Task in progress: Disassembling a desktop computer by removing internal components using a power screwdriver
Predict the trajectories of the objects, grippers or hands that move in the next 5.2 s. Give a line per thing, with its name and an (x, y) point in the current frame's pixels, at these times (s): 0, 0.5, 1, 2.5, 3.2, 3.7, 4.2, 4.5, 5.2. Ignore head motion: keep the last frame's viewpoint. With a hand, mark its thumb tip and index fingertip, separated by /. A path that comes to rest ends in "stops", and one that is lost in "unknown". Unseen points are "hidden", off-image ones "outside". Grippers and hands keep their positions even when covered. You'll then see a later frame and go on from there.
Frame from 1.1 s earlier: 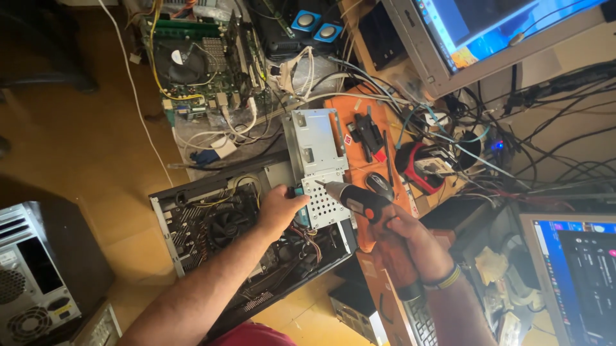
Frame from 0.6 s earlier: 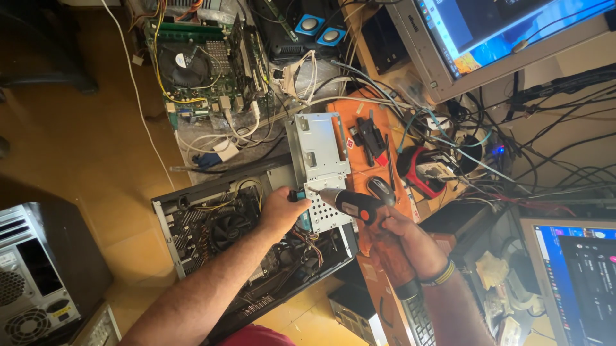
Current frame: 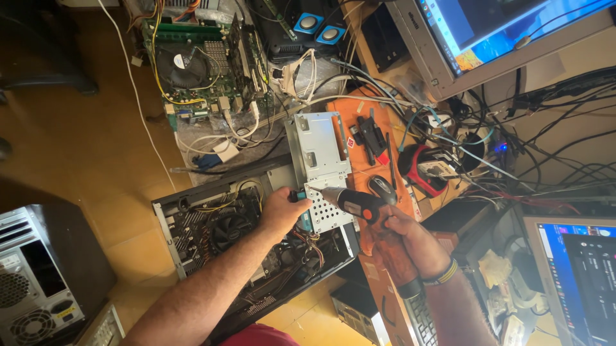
orange and black power screwdriver: (372, 211) (372, 211) (366, 198) (367, 196) (380, 208) (326, 241) (285, 230) (286, 236) (284, 239)
left hand: (318, 205)/(307, 204) (317, 205)/(308, 201) (316, 204)/(307, 200) (319, 204)/(308, 198) (318, 203)/(300, 193) (288, 191)/(307, 214) (295, 198)/(297, 206) (300, 203)/(297, 210) (298, 205)/(294, 213)
right hand: (387, 226)/(371, 220) (383, 222)/(367, 218) (363, 202)/(354, 211) (374, 197)/(366, 200) (393, 199)/(372, 217) (316, 272)/(342, 227) (299, 244)/(308, 219) (311, 190)/(317, 186) (310, 188)/(313, 190)

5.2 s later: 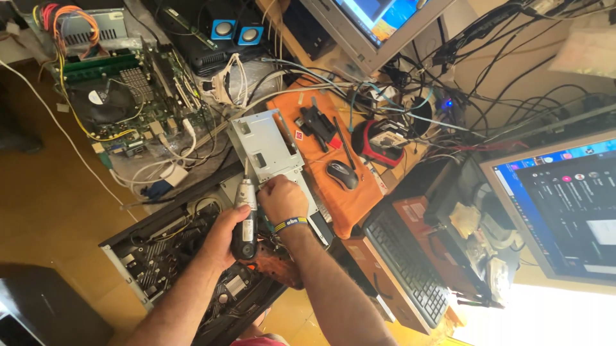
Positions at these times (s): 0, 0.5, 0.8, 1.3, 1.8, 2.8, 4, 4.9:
orange and black power screwdriver: (246, 246) (246, 246) (244, 245) (244, 246) (246, 243) (252, 248) (246, 263) (235, 256)
silver metal drive cage: (274, 167) (274, 167) (274, 167) (274, 167) (275, 167) (285, 171) (315, 167) (385, 214)
left hand: (252, 210)/(251, 218) (251, 210)/(251, 220) (249, 208)/(249, 219) (248, 209)/(250, 221) (252, 209)/(250, 217) (264, 221)/(260, 224) (255, 240)/(253, 238) (237, 222)/(236, 230)
right hand: (264, 190)/(269, 191) (265, 190)/(270, 190) (327, 185)/(329, 182) (365, 185)/(367, 184) (298, 181)/(303, 179) (295, 158)/(306, 160) (330, 156)/(341, 153) (403, 214)/(405, 210)

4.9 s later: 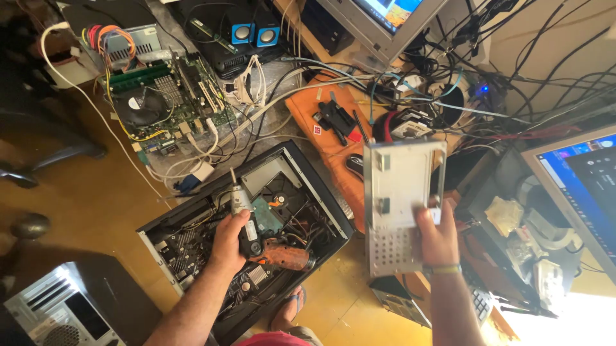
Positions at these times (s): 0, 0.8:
silver metal drive cage: (402, 205) (441, 254)
right hand: (425, 206)/(429, 202) (455, 262)/(447, 245)

